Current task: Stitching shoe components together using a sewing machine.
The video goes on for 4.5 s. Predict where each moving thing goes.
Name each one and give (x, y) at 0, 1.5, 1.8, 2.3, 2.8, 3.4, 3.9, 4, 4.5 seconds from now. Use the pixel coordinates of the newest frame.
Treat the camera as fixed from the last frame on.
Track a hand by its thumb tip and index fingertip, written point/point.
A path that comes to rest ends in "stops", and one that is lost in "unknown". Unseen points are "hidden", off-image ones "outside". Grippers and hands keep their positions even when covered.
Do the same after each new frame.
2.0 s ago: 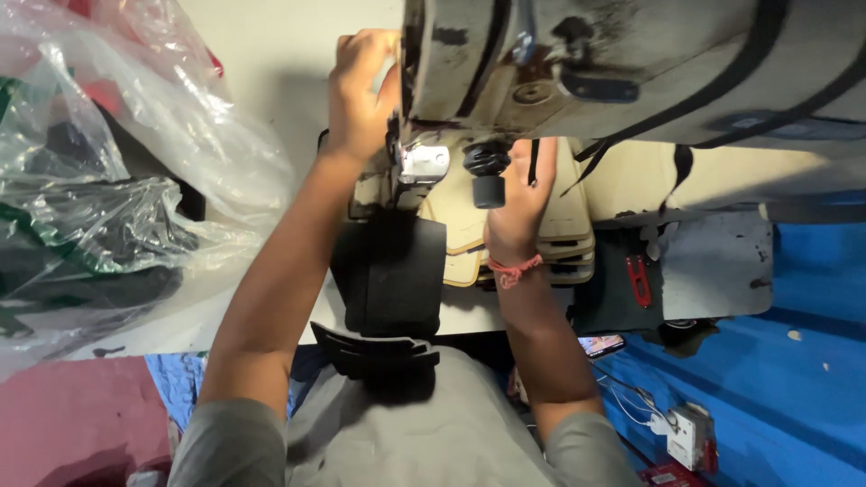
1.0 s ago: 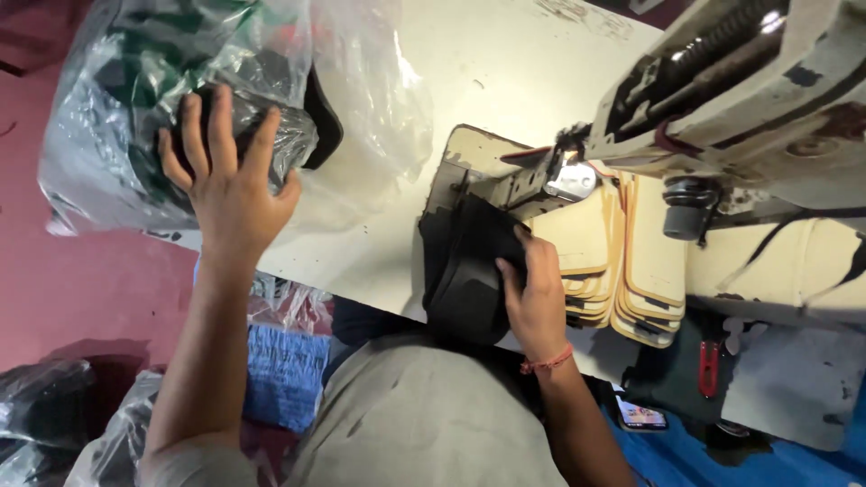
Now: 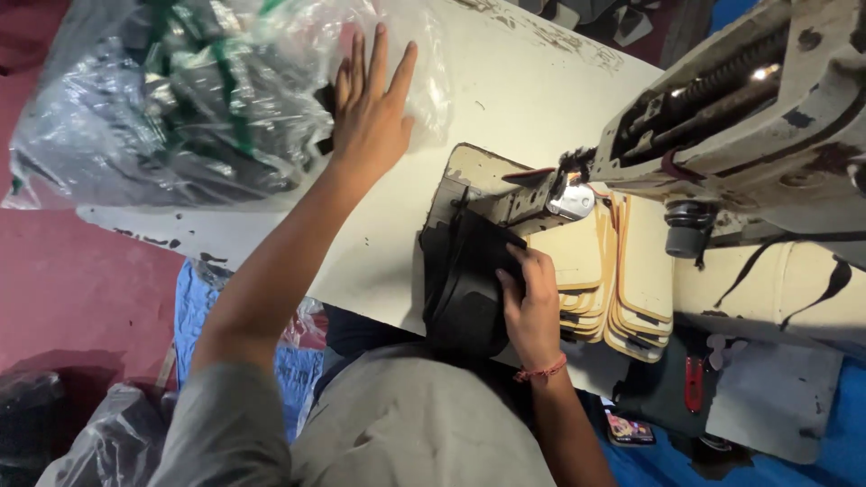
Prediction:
clear plastic bag of dark pieces: (210, 101) (266, 122) stops
stack of black fabric pieces: (467, 284) (513, 327) stops
cream panel with yellow edging: hidden (607, 293) (591, 364) (493, 304) (490, 304) (486, 283) (495, 268) (497, 267) (497, 251)
left hand: (407, 116)/(410, 48) (486, 300)/(478, 278) (490, 293)/(496, 274) (467, 291)/(482, 272) (461, 292)/(476, 271) (460, 270)/(476, 261) (482, 252)/(491, 237) (486, 247)/(496, 232) (491, 220)/(503, 211)
right hand: (501, 274)/(511, 249) (643, 309)/(658, 304) (591, 377)/(608, 367) (515, 357)/(539, 338) (536, 349)/(566, 332) (540, 320)/(540, 309) (535, 313)/(533, 295) (532, 312)/(525, 296) (528, 297)/(517, 291)

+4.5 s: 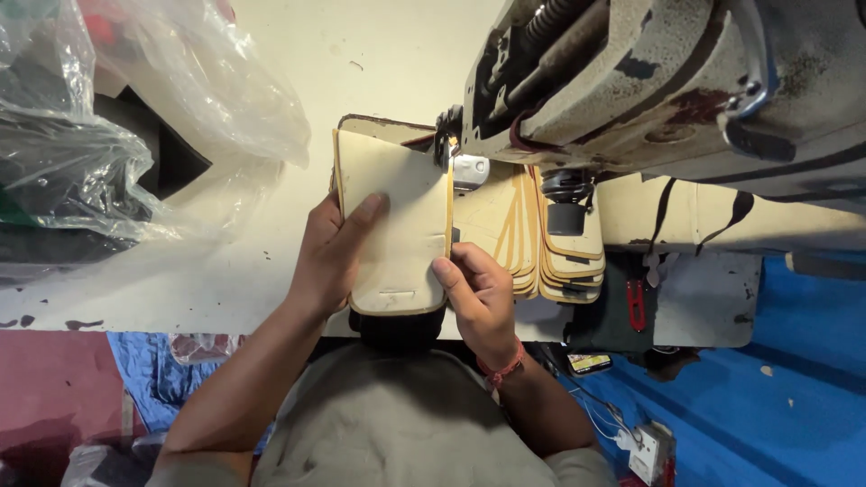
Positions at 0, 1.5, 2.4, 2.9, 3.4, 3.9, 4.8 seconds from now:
cream panel with yellow edging: (395, 226) (392, 215) (392, 207) (390, 204) (390, 182) (392, 159) (387, 110)
sewing machine reverse lever: (825, 265) (804, 267) (839, 262) stops
left hand: (373, 197)/(390, 178) (370, 187)/(385, 168) (382, 236)/(393, 223) (381, 236)/(392, 232) (388, 221)/(394, 207) (391, 199)/(399, 171) (386, 140)/(392, 111)
right hand: (443, 263)/(431, 259) (725, 249)/(774, 247) (436, 285)/(423, 292) (432, 285)/(419, 297) (441, 266)/(430, 287) (447, 238)/(433, 259) (441, 221)/(422, 228)

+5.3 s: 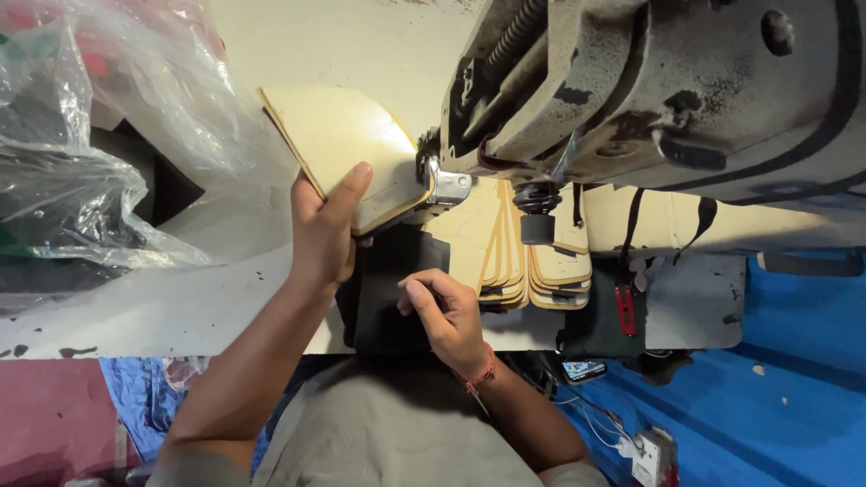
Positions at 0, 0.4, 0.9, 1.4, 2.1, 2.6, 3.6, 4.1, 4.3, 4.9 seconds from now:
cream panel with yellow edging: (352, 156) (348, 172) (357, 205) (353, 205) (352, 179) (351, 189) (380, 232) (383, 231) (378, 224) (379, 238)
left hand: (363, 171)/(362, 147) (357, 200)/(366, 170) (380, 224)/(377, 204) (388, 219)/(380, 197) (385, 184)/(382, 176) (372, 202)/(396, 212) (409, 227)/(453, 243) (446, 246)/(470, 244) (458, 356)/(446, 331) (376, 225)/(373, 178)
right hand: (412, 287)/(403, 290) (413, 301)/(406, 301) (411, 303)/(404, 301) (409, 304)/(404, 302) (406, 305)/(401, 301) (409, 302)/(404, 301) outside outside (838, 297)/outside (415, 297)/(405, 300)

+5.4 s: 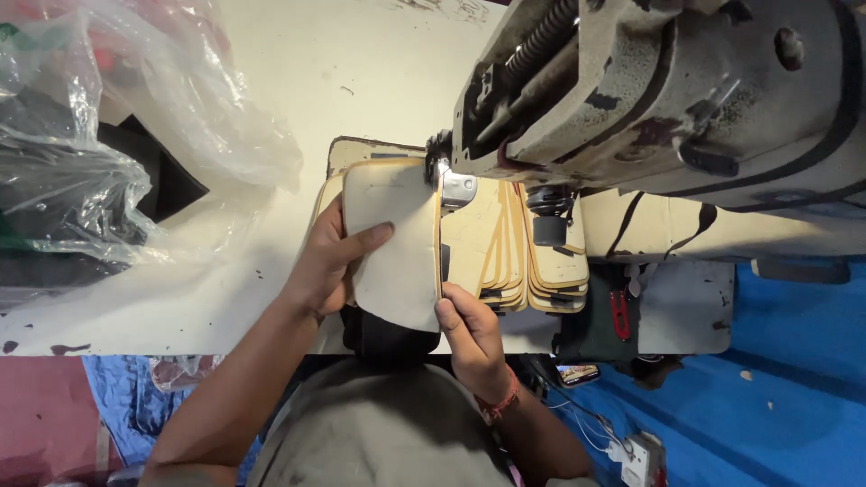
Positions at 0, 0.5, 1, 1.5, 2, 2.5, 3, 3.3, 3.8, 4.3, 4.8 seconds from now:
cream panel with yellow edging: (392, 241) (391, 226) (387, 207) (386, 182) (386, 153) (382, 121) (386, 95) (396, 86) (401, 161) stops
cream panel with yellow edging: hidden hidden hidden hidden hidden hidden hidden (554, 254) (554, 254) (537, 257) (520, 306)
sewing machine reverse lever: (798, 271) (798, 271) (798, 271) (798, 271) (798, 271) (811, 271) (772, 277) (805, 265) (791, 269) stops
left hand: (386, 230)/(388, 190) (395, 223)/(396, 187) (390, 236)/(360, 185) (389, 224)/(350, 167) (391, 192)/(354, 135) (386, 162)/(348, 98) (389, 136)/(352, 72) (389, 126)/(366, 69) (397, 293)/(360, 264) (388, 300)/(368, 242) (384, 287)/(388, 260)
right hand: (440, 304)/(424, 300) (441, 311)/(431, 317) (442, 295)/(428, 305) (437, 272)/(422, 285) (438, 237)/(424, 254) (765, 259)/(810, 256) (708, 271)/(745, 264) (733, 254)/(745, 249) (557, 232)/(565, 214) (511, 272)/(549, 251) (552, 331)/(568, 309)

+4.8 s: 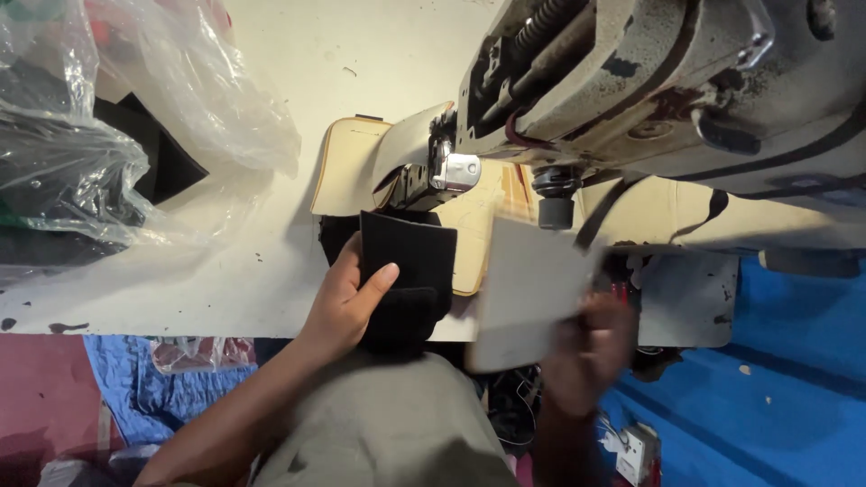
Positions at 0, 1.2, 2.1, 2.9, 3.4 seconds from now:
cream panel with yellow edging: (530, 291) (404, 271) (388, 232) (394, 221) (395, 220)
sewing machine reverse lever: (808, 260) (808, 260) (808, 260) (788, 273) (842, 268)
left hand: (391, 269)/(396, 243) (372, 254)/(391, 233) (373, 202)/(381, 184) (377, 191)/(387, 172) (378, 184)/(384, 164)
right hand: (560, 319)/(577, 297) (464, 293)/(458, 276) (443, 256)/(432, 260) (712, 262)/(756, 259) (465, 288)/(470, 259)

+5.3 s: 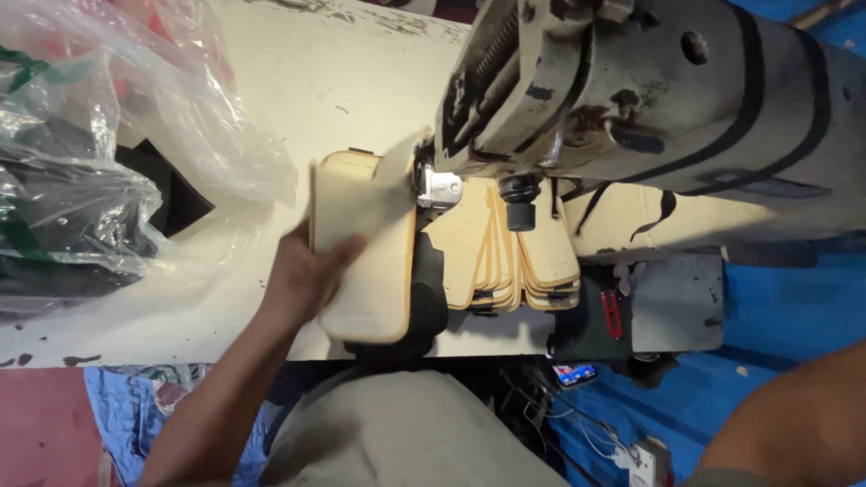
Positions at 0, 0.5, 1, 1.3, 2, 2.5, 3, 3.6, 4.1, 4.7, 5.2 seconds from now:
cream panel with yellow edging: (396, 162) (362, 172) (316, 173) stops
cream panel with yellow edging: (365, 257) (346, 271) (359, 262) (361, 252) (364, 253) (370, 246) (370, 238) stops
shiny metal bobbin cover: (442, 188) (442, 188) (442, 188) (440, 182) (487, 193) (480, 190) (493, 218) (506, 245) (505, 254) stops
small dark bobbin: hidden hidden hidden hidden hidden hidden hidden hidden (391, 265) (443, 289) (452, 299)
left hand: (362, 248)/(359, 232) (347, 255)/(346, 240) (361, 250)/(364, 235) (363, 248)/(359, 227) (365, 242)/(347, 212) (363, 240)/(337, 207) (427, 221)/(442, 188) (427, 219)/(450, 177) (389, 280)/(384, 256) (431, 307)/(430, 284) (401, 278)/(401, 281)

